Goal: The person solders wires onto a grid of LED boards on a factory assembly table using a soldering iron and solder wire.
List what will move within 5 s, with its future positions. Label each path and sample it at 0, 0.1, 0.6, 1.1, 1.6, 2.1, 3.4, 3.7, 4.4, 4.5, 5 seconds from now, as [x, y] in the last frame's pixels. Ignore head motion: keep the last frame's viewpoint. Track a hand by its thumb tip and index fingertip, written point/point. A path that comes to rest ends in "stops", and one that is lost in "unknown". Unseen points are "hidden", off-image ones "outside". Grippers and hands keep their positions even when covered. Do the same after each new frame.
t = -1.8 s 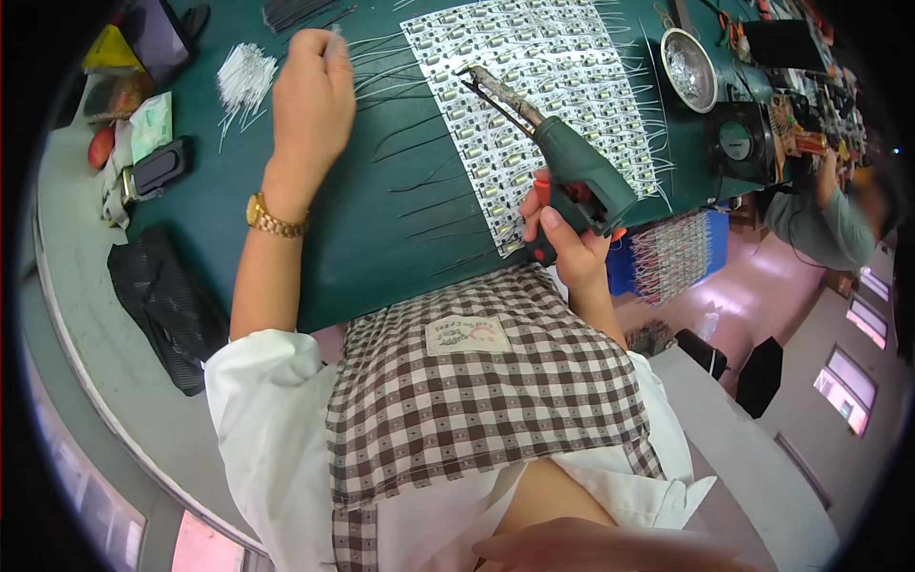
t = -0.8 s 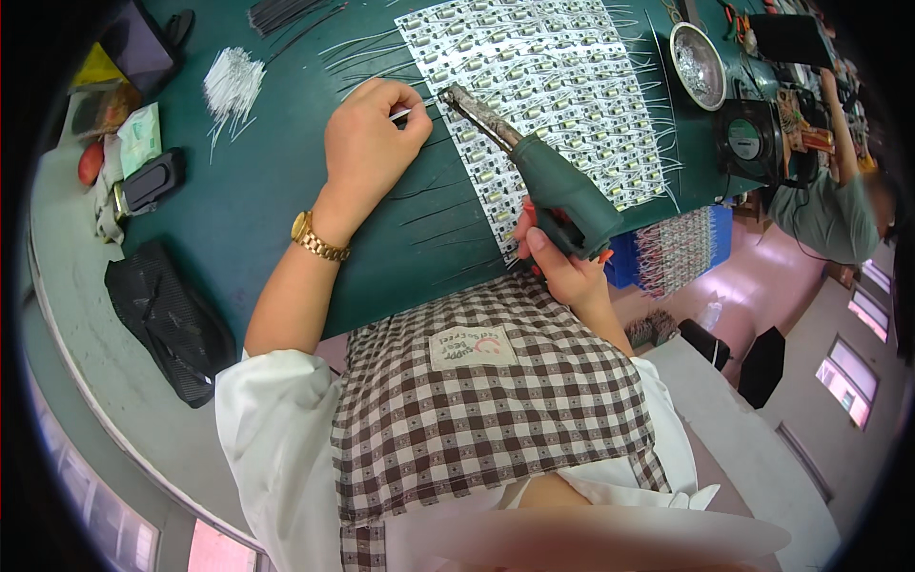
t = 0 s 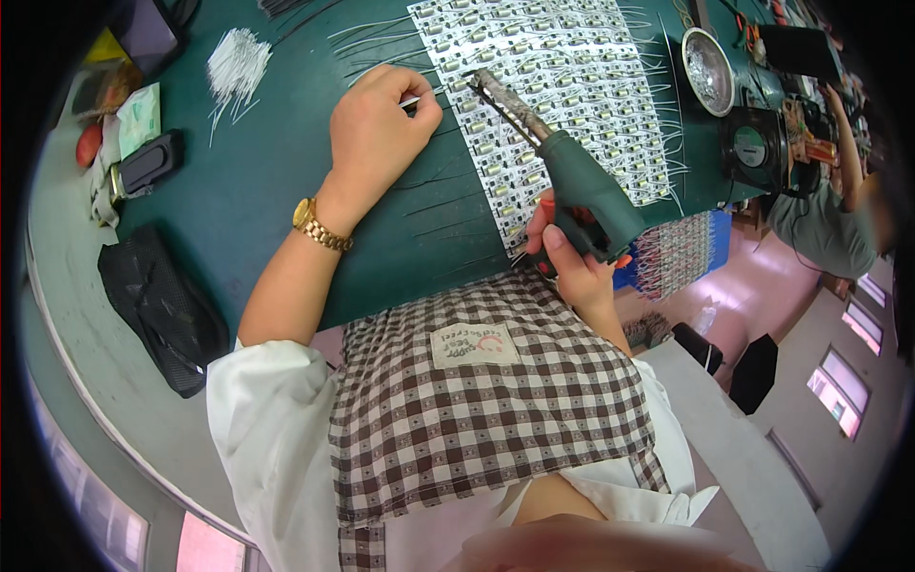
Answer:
green soldering gun: [575, 172] [584, 172] [584, 185] [572, 197] [553, 198] [566, 203] [559, 235] [557, 232] [557, 229] [569, 233] [591, 248]
small bunch of white wires: [415, 100] [414, 100] [404, 101] [418, 112] [419, 113] [422, 114] [424, 143] stops
left hand: [426, 97]/[422, 96] [425, 96]/[420, 94] [423, 94]/[417, 91] [435, 109]/[431, 109] [435, 111]/[430, 112] [437, 112]/[432, 113] [441, 136]/[435, 135] [440, 136]/[433, 135] unknown
right hand: [544, 231]/[541, 202] [551, 234]/[552, 196] [549, 243]/[551, 204] [540, 251]/[541, 219] [531, 251]/[532, 221] [530, 254]/[534, 235] [530, 276]/[535, 238] [527, 275]/[533, 240] [527, 274]/[529, 255] [532, 278]/[534, 256] [552, 285]/[555, 247]

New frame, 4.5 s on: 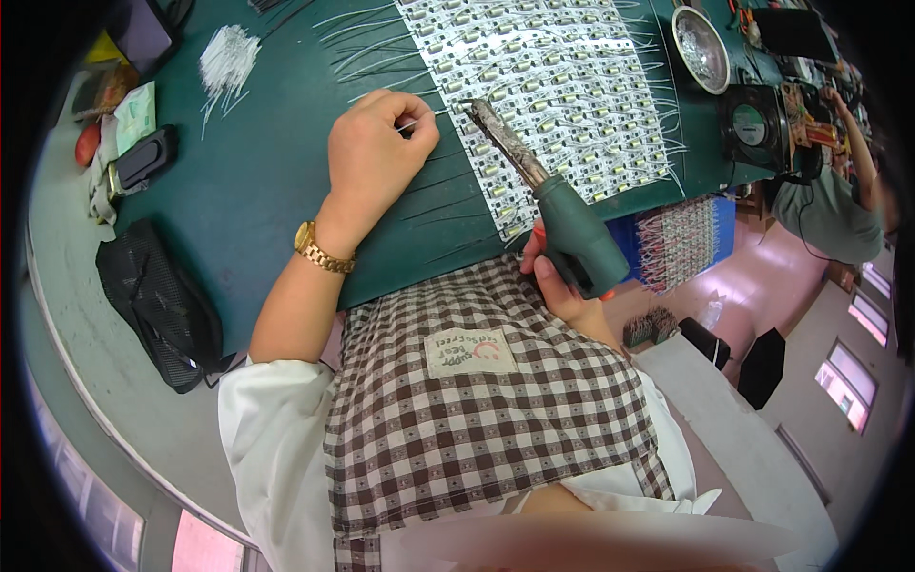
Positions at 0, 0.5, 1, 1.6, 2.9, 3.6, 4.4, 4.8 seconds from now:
green soldering gun: [565, 216] [588, 229] [572, 240] [553, 235] [565, 242] [566, 219] [554, 197] [545, 198]
small bunch of white wires: [409, 126] [411, 124] [423, 138] [425, 142] [423, 140] hidden hidden hidden
left hand: [426, 118]/[421, 119] [423, 117]/[417, 115] [440, 129]/[435, 128] [436, 137]/[430, 138] [434, 137]/[429, 138] [413, 131]/[409, 130] outside outside
right hand: [528, 263]/[529, 241] [548, 269]/[550, 230] [541, 280]/[544, 247] [531, 275]/[529, 253] [528, 278]/[536, 240] [537, 264]/[537, 240] [527, 245]/[531, 217] [519, 248]/[522, 215]

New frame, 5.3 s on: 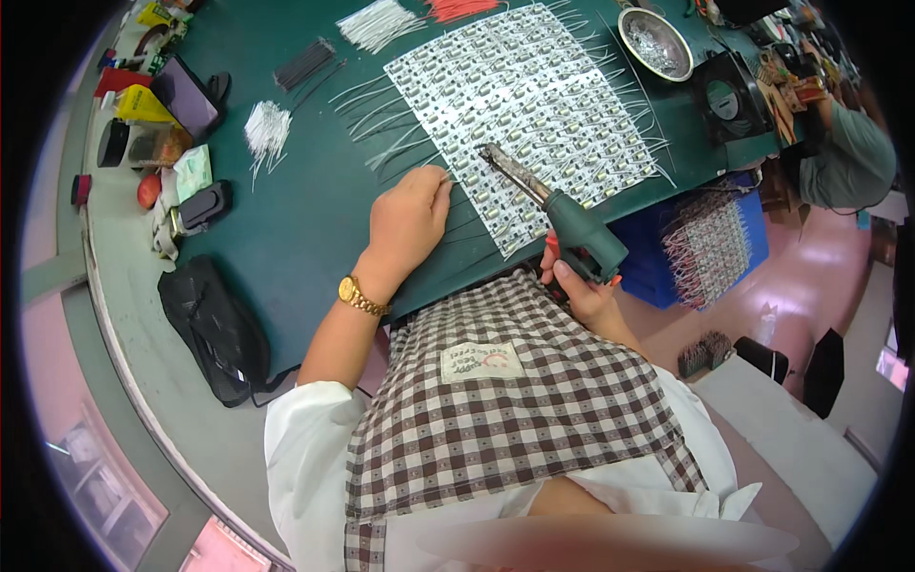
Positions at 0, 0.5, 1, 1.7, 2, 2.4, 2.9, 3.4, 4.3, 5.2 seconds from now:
green soldering gun: [569, 220] [576, 264] [570, 268] [588, 269] [594, 268] [598, 268] [593, 272] [587, 287] [593, 287] [604, 287]
small bunch of white wires: [449, 176] [442, 192] [449, 195] [454, 193] [454, 197] [454, 202] [455, 210] [460, 212] [466, 212] [470, 210]
left hand: [445, 184]/[441, 181] [451, 190]/[443, 193] [456, 190]/[448, 193] [459, 189]/[450, 193] [443, 183]/[433, 179] [466, 191]/[461, 184] [470, 205]/[465, 201] [471, 205]/[471, 205] stops
right hand: [554, 266]/[553, 236] [560, 308]/[559, 281] [555, 308]/[552, 288] [567, 306]/[565, 281] [568, 307]/[570, 272] [569, 309]/[571, 278] [567, 311]/[566, 295] [567, 327]/[568, 302] [572, 326]/[570, 306] [579, 322]/[577, 297]

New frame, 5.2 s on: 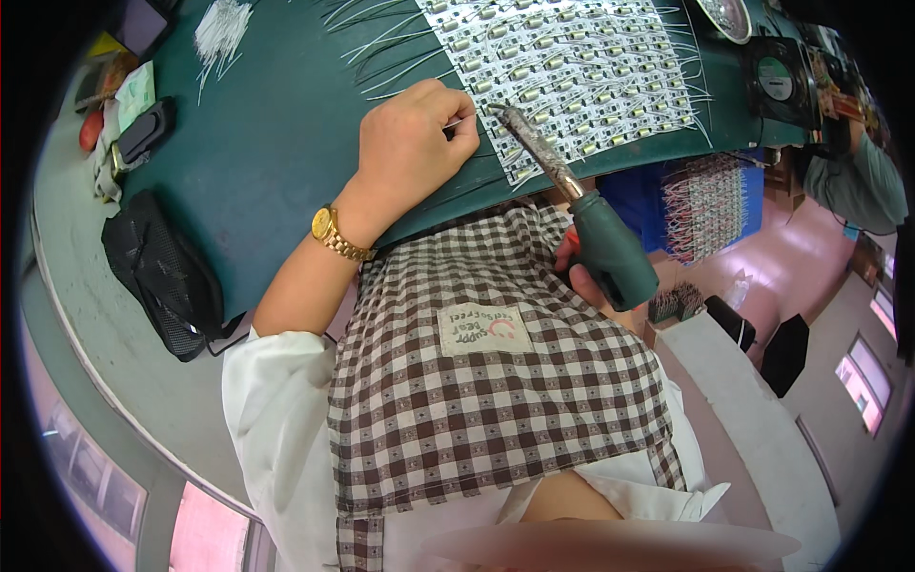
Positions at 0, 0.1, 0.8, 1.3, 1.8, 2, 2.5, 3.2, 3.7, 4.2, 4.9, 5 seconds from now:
green soldering gun: [600, 232] [594, 230] [606, 234] [618, 206] [627, 199] [622, 199] [592, 214] [600, 232] [601, 233] [601, 236] [625, 219] [624, 219]
small bunch of white wires: hidden hidden hidden hidden hidden outside [446, 137] [469, 141] [472, 141] [474, 140] [482, 139] [482, 139]
left hand: [463, 117]/[463, 116] [463, 116]/[464, 116] [462, 118]/[463, 117] [409, 6]/[401, 5] outside outside [468, 131]/[461, 131] [481, 132]/[473, 136] [485, 134]/[479, 138] stops
right hand: [568, 266]/[568, 238] [566, 266]/[563, 246] [567, 265]/[568, 240] [580, 244]/[579, 206] [588, 240]/[590, 200] [588, 239]/[589, 194] [560, 250]/[562, 207] [574, 267]/[574, 251] [574, 268]/[576, 248] [573, 274]/[577, 248] [597, 261]/[596, 229] [596, 262]/[596, 229]

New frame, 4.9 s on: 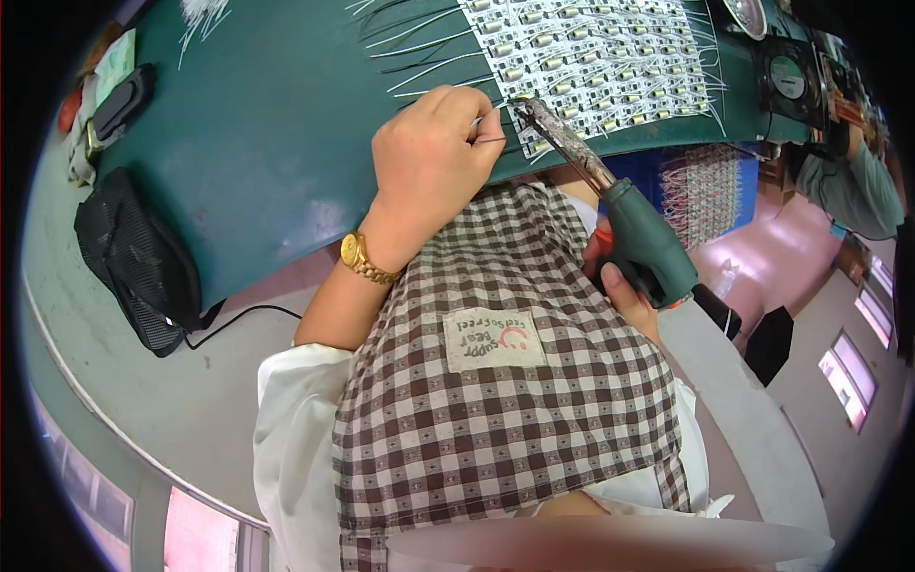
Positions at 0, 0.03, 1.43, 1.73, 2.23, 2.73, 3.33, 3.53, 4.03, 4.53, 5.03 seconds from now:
green soldering gun: [635, 223] [635, 223] [625, 224] [617, 222] [609, 226] [804, 210] [817, 141] [749, 188] [618, 227] [659, 237] [879, 260]
small bunch of white wires: [480, 120] [480, 120] [458, 120] [451, 118] [446, 119] [441, 118] [444, 120] [452, 117] [454, 117] [458, 113] [453, 125]
left hand: [488, 115]/[481, 116] [489, 115]/[481, 115] [470, 113]/[461, 114] [468, 114]/[458, 114] [462, 113]/[449, 110] [462, 112]/[452, 107] [463, 115]/[452, 114] [468, 115]/[456, 112] [471, 111]/[462, 112] [472, 109]/[464, 106] [470, 121]/[462, 118]
right hand: [601, 267]/[602, 230] [600, 268]/[601, 231] [588, 268]/[585, 241] [583, 266]/[580, 243] [576, 262]/[574, 244] [752, 204]/[767, 170] [778, 125]/[784, 110] [695, 209]/[703, 159] [579, 264]/[584, 235] [597, 261]/[606, 221] [847, 220]/[863, 198]

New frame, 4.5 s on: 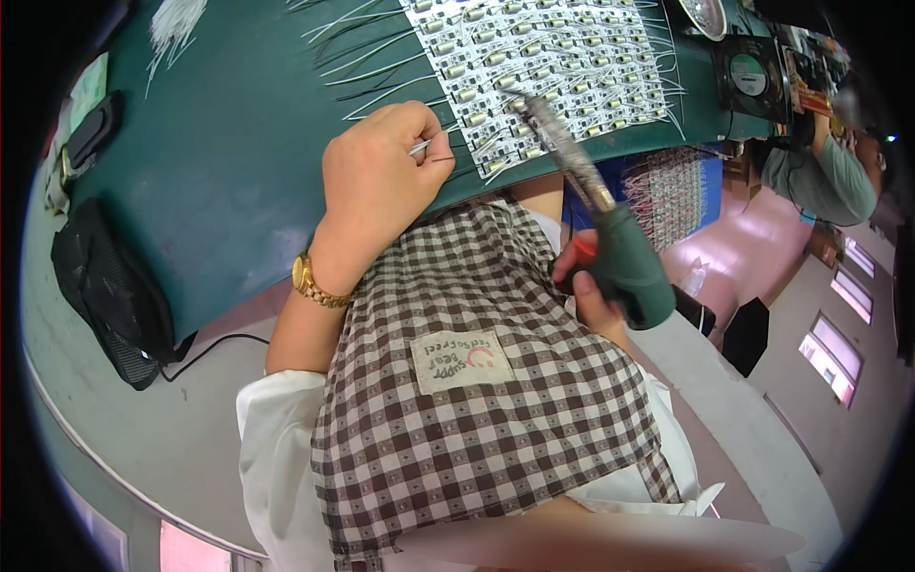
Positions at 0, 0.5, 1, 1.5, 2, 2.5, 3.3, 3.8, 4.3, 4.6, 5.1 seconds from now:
green soldering gun: [623, 249] [848, 244] [778, 162] [626, 262] [623, 254] [627, 249] [582, 261] [580, 264] [625, 274] [608, 262] [607, 260]
small bunch of white wires: [422, 144] [418, 157] [429, 167] [441, 178] hidden hidden [460, 161] [457, 165] [457, 163] [450, 165] hidden
left hand: [435, 139]/[427, 137] [434, 151]/[426, 150] [382, 140]/[374, 140] [461, 170]/[453, 172] [491, 148]/[481, 147] [510, 175]/[497, 172] [469, 158]/[461, 167] [466, 157]/[459, 166] [467, 154]/[460, 161] [462, 158]/[452, 164] [486, 181]/[477, 182]
right hand: [564, 278]/[571, 238] [810, 211]/[827, 187] [738, 143]/[748, 130] [573, 272]/[582, 225] [569, 275]/[582, 234] [576, 274]/[586, 228] [547, 288]/[550, 276] [544, 292]/[550, 278] [576, 286]/[580, 256] [563, 277]/[565, 266] [563, 278]/[574, 247]

